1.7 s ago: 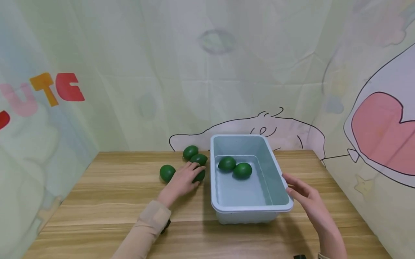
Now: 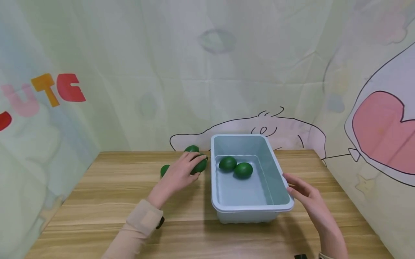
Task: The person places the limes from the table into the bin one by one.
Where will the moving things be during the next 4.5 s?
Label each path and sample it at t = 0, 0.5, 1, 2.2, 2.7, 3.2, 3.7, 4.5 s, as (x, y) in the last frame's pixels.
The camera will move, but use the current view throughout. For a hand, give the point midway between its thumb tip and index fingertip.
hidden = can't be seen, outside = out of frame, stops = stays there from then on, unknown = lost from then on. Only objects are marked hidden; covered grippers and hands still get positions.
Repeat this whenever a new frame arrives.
green lime: (198, 165) (201, 161) (206, 156) (223, 155) (231, 159) (239, 166) (241, 174) (240, 181)
left hand: (196, 164) (199, 160) (204, 156) (219, 157) (227, 162) (234, 167) (237, 177) (237, 184)

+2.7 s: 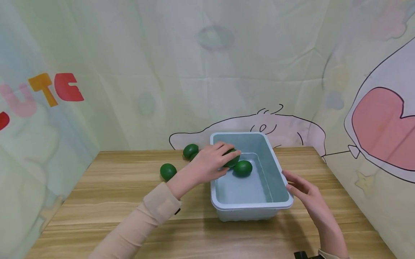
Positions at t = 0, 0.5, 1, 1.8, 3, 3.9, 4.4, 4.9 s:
green lime: (230, 158) (238, 164) (240, 172) (239, 179) (235, 197) stops
left hand: (226, 160) (233, 166) (236, 175) (237, 182) (236, 179) (226, 176) (219, 175) (209, 172)

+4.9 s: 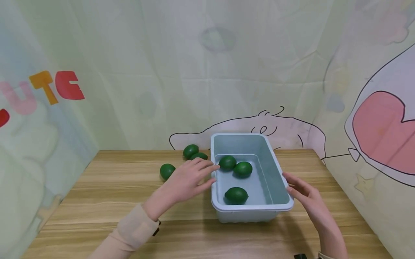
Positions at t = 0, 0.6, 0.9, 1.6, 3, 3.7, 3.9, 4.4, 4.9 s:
left hand: (210, 173) (200, 172) (196, 171) (187, 166) (175, 162) (170, 167) stops

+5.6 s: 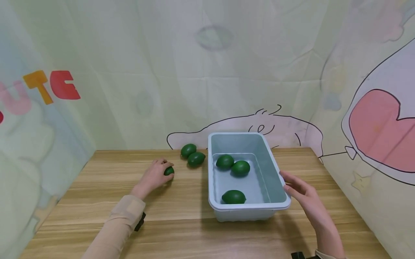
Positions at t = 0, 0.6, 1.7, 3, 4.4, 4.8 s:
green lime: (167, 172) (166, 172) (171, 170) (182, 163) (195, 157) (200, 156)
left hand: (167, 169) (166, 170) (172, 167) (182, 162) (196, 157) (200, 157)

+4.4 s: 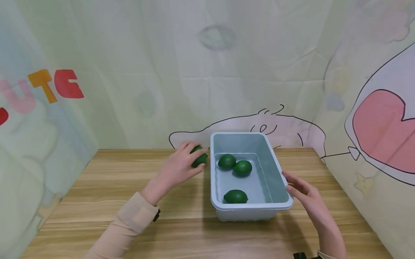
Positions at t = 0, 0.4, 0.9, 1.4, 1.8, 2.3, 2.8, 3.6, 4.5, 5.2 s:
green lime: (198, 156) (202, 156) (209, 157) (217, 157) (223, 159) (230, 163) (234, 169) (233, 176) (231, 178) (234, 182)
left hand: (199, 157) (202, 156) (209, 158) (218, 159) (223, 161) (230, 165) (234, 173) (233, 179) (233, 179) (231, 172)

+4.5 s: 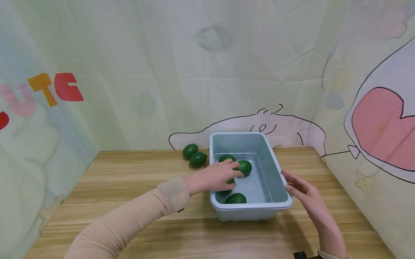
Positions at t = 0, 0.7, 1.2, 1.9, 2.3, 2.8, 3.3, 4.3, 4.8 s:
left hand: (232, 179) (230, 172) (228, 168) (219, 163) (215, 159) (208, 156) (201, 154) (196, 154) (196, 153)

